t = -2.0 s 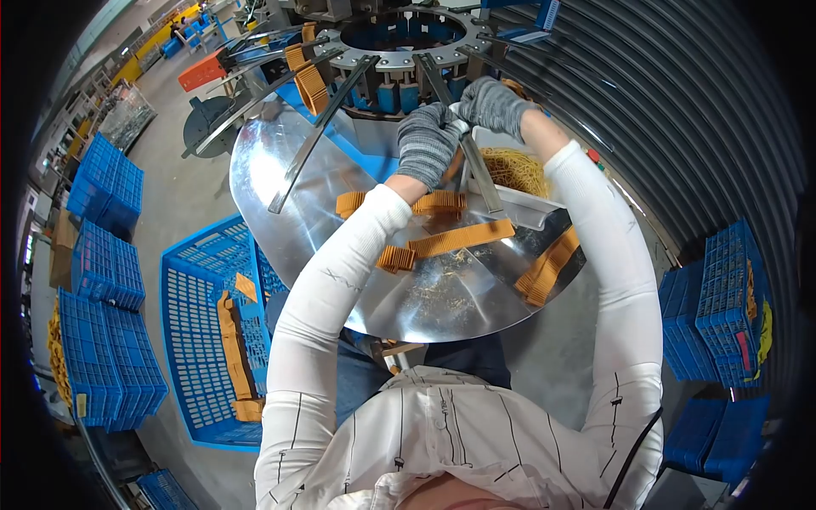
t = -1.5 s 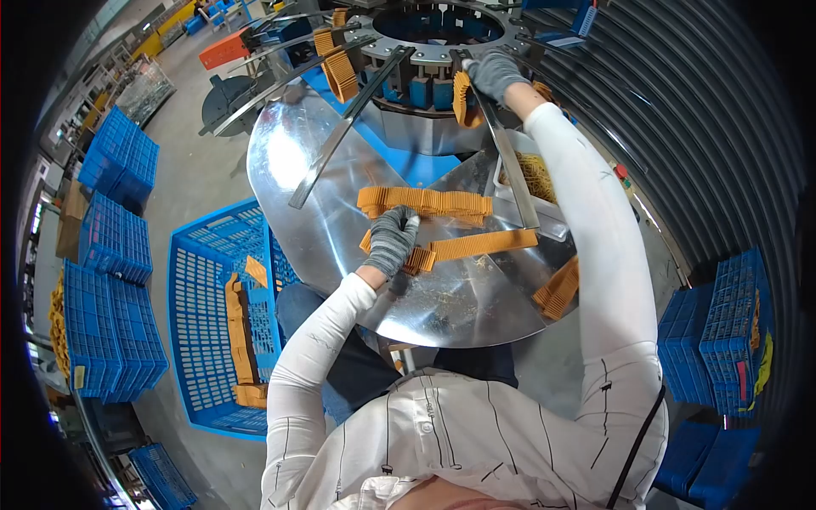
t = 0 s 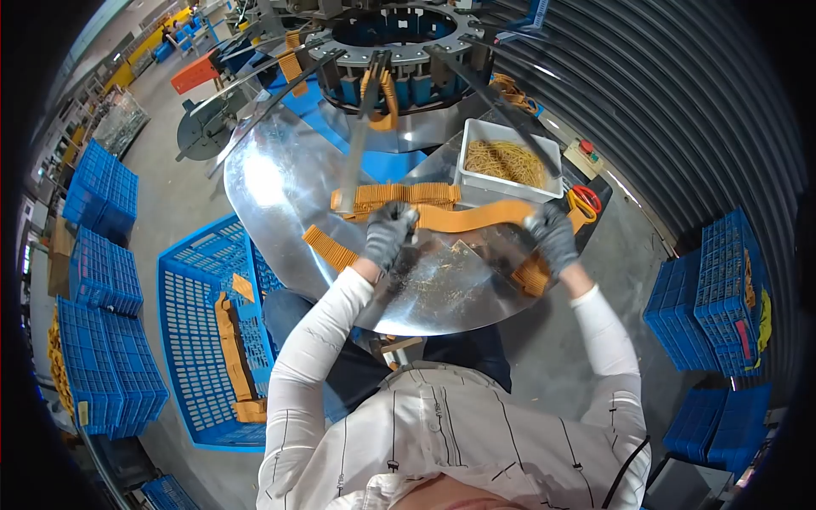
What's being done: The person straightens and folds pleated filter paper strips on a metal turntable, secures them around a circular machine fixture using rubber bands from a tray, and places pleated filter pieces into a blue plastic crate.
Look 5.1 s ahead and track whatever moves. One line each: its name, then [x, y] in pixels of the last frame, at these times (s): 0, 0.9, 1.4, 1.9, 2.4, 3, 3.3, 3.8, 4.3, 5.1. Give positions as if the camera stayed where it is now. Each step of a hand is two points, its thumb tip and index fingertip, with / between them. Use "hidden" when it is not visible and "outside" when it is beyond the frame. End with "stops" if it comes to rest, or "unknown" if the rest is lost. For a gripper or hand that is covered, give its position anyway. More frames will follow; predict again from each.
orange pleated filter strip: [474, 218] [452, 155] [414, 117] [336, 94] stops
orange pleated filter strip: [329, 249] [329, 249] [329, 249] [330, 253] [332, 252] [340, 261] [356, 255] [390, 250] [392, 257] [454, 150]
left hand: [414, 208]/[413, 209] [461, 126]/[448, 113] [352, 166]/[350, 161] [314, 244]/[321, 227] [317, 253]/[321, 229] [343, 239]/[340, 249] [348, 223]/[333, 215] [378, 271]/[375, 260] [327, 246]/[325, 240] [446, 128]/[447, 131]
right hand: [527, 218]/[533, 219] [452, 108]/[458, 114] [428, 77]/[442, 76] [396, 236]/[395, 245] [377, 255]/[376, 248] [385, 250]/[383, 250] [404, 238]/[403, 243] [443, 244]/[443, 246] [483, 238]/[483, 238] [469, 124]/[471, 129]

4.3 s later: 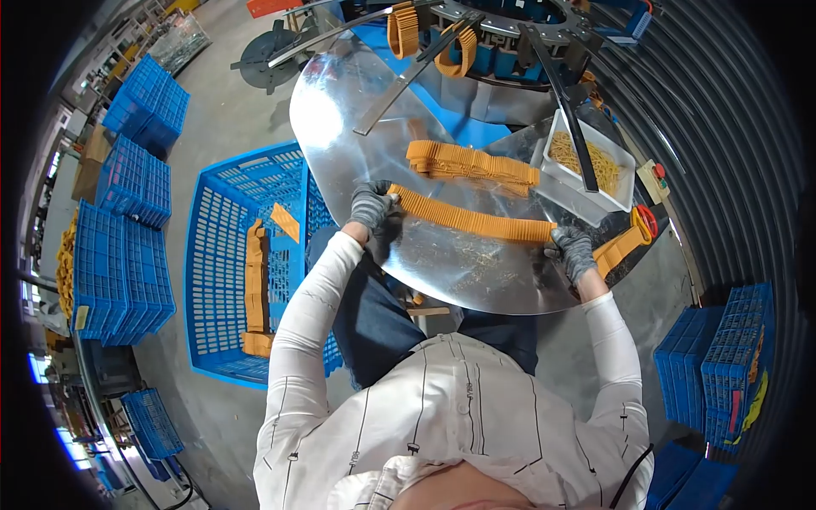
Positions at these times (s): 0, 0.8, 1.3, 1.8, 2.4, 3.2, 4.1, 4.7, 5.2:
orange pleated filter strip: [469, 222] [573, 136] [566, 140] [556, 149] [528, 70] [451, 53] stops
orange pleated filter strip: [618, 247] [618, 247] [618, 247] [618, 247] [618, 247] [617, 256] [507, 247] [501, 243] [507, 236]
folded orange pleated filter strip: [612, 259] [612, 259] [612, 259] [612, 259] [612, 259] [606, 271] [512, 257] [498, 256] [525, 263]
left hand: [396, 195]/[395, 188] [561, 112]/[561, 115] [578, 110]/[566, 106] [570, 107]/[560, 98] [454, 143]/[452, 143] [592, 300]/[595, 256] [466, 232]/[465, 205] [459, 234]/[454, 205] [444, 227]/[441, 208]
right hand: [554, 228]/[553, 229] [582, 116]/[582, 120] [575, 100]/[574, 100] [560, 84]/[573, 98] [531, 35]/[544, 40] [638, 238]/[645, 231] [547, 246]/[552, 242] [555, 250]/[556, 242] [570, 255]/[573, 248]

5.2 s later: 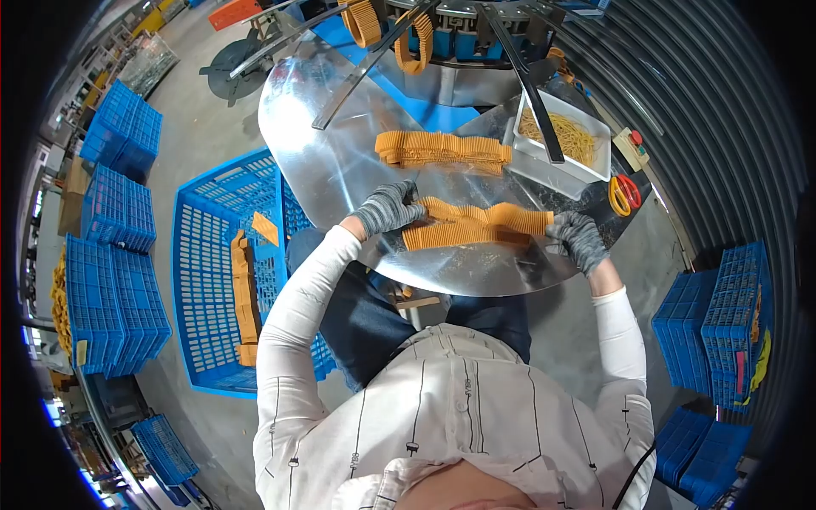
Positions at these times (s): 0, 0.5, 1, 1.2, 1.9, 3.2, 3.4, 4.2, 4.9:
orange pleated filter strip: [482, 217] [499, 224] [524, 217] [539, 213] [501, 183] [518, 135] [521, 138] [518, 124] [389, 78]
left hand: [418, 214]/[413, 196] [451, 242]/[457, 192] [494, 260]/[503, 211] [490, 248]/[494, 215] [395, 207]/[388, 185] [475, 123]/[463, 121] [511, 93]/[505, 92] [532, 77]/[519, 67] [329, 114]/[327, 104]
right hand: [550, 229]/[552, 222] [558, 228]/[542, 226] [536, 232]/[530, 226] [582, 237]/[560, 213] [607, 209]/[603, 202] [588, 164]/[587, 160] [564, 107]/[562, 106] [531, 68]/[533, 74] [382, 40]/[387, 42]

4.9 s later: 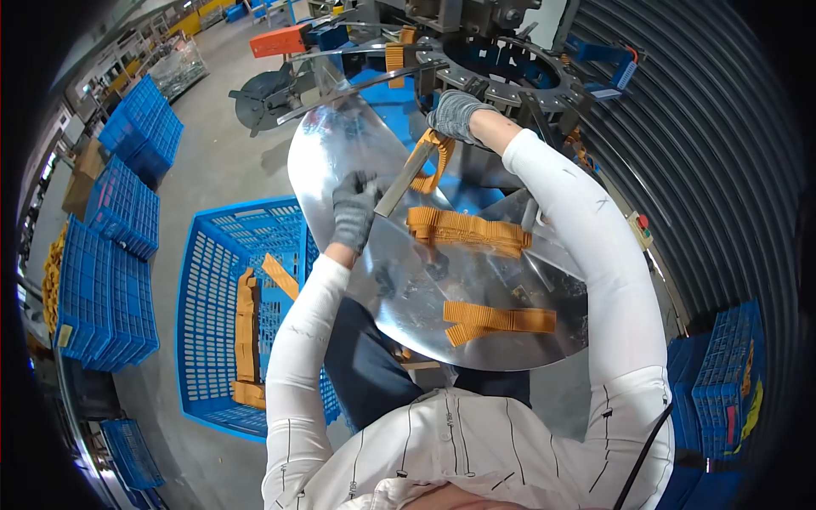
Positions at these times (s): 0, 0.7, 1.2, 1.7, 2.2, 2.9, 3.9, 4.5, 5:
orange pleated filter strip: [435, 159] [458, 132] [412, 95] stops
orange pleated filter strip: [468, 228] [472, 232] [466, 257] [457, 250] [460, 245] [482, 252] [495, 295] [508, 272] [555, 220]
orange pleated filter strip: [468, 232] [472, 235] [465, 260] [457, 254] [454, 252] [480, 255] [481, 265] stops
orange pleated filter strip: [468, 231] [472, 234] [466, 259] [458, 253] [455, 250] [481, 255] [474, 242] stops
orange pleated filter strip: [468, 235] [472, 238] [465, 263] [456, 256] [449, 254] [479, 256] [474, 246] stops
left hand: [374, 186]/[373, 175] [419, 232]/[423, 194] [415, 267]/[427, 242] [408, 260]/[408, 237] [412, 243]/[407, 235] [424, 260]/[427, 241] [440, 289]/[425, 278] [448, 268]/[443, 260] [524, 207]/[516, 202]
right hand: [438, 124]/[439, 124] [458, 93]/[470, 95] [520, 271]/[522, 263] [506, 255]/[510, 243] [514, 251]/[518, 253] [539, 254]/[541, 252] [553, 301]/[557, 303] [567, 287]/[569, 285] [590, 217]/[590, 219]

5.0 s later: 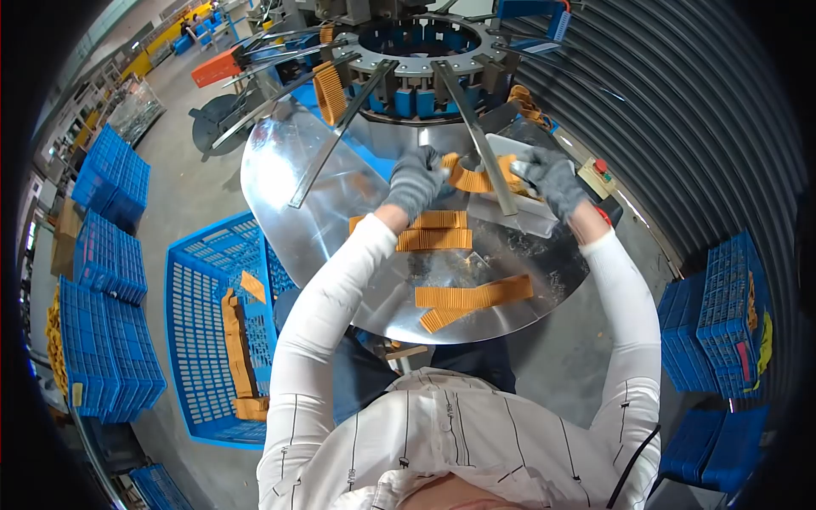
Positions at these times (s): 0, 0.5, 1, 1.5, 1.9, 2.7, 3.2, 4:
orange pleated filter strip: [482, 177] [464, 180] [449, 139] [436, 109] [379, 106] stops
orange pleated filter strip: [432, 238] [432, 238] [432, 238] [432, 238] [407, 242] [436, 224] [548, 181] [577, 145]
left hand: [446, 171]/[438, 168] [481, 134]/[477, 137] [479, 131]/[467, 125] [341, 231]/[332, 214] [360, 246]/[355, 240] [378, 231]/[372, 226] [488, 166]/[483, 162] [572, 113]/[574, 116]
right hand: [514, 166]/[517, 168] [484, 131]/[489, 137] [465, 112]/[486, 121] [454, 79]/[458, 78] [460, 242]/[469, 242] [494, 244]/[504, 240] [607, 186]/[605, 186] [586, 117]/[582, 115]

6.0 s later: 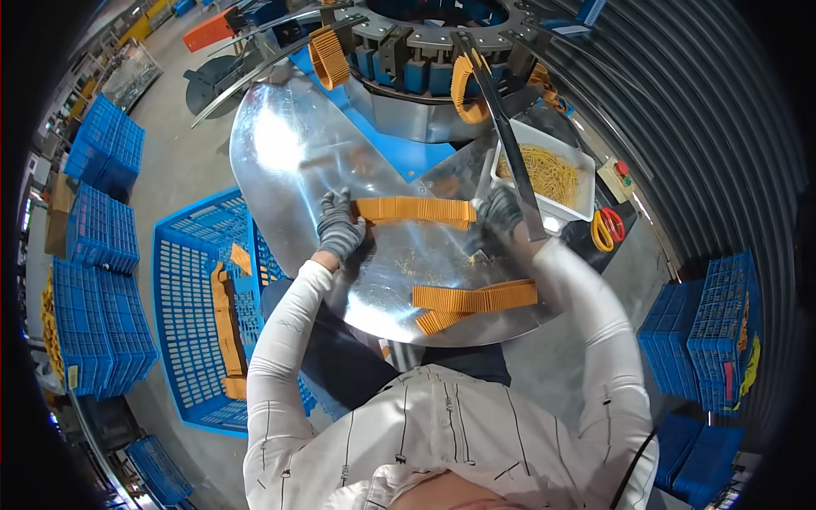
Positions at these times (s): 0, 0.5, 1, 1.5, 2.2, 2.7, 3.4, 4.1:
orange pleated filter strip: [414, 209] [415, 215] [415, 227] [424, 240] [489, 250] [528, 239] [506, 223] [510, 186]
orange pleated filter strip: [414, 212] [410, 221] [405, 239] [415, 263] [449, 256] stops
left hand: [357, 219]/[343, 189] [361, 219]/[356, 201] [350, 216]/[341, 209] [343, 220]/[334, 213] [413, 218]/[410, 219] [455, 220]/[450, 221] [509, 137]/[506, 142] [510, 134]/[499, 123]
right hand: [490, 188]/[492, 169] [476, 217]/[483, 222] [496, 228]/[506, 229] [512, 239]/[511, 237] [564, 255]/[563, 255] [593, 245]/[591, 243] [519, 139]/[524, 142] [496, 107]/[517, 106]

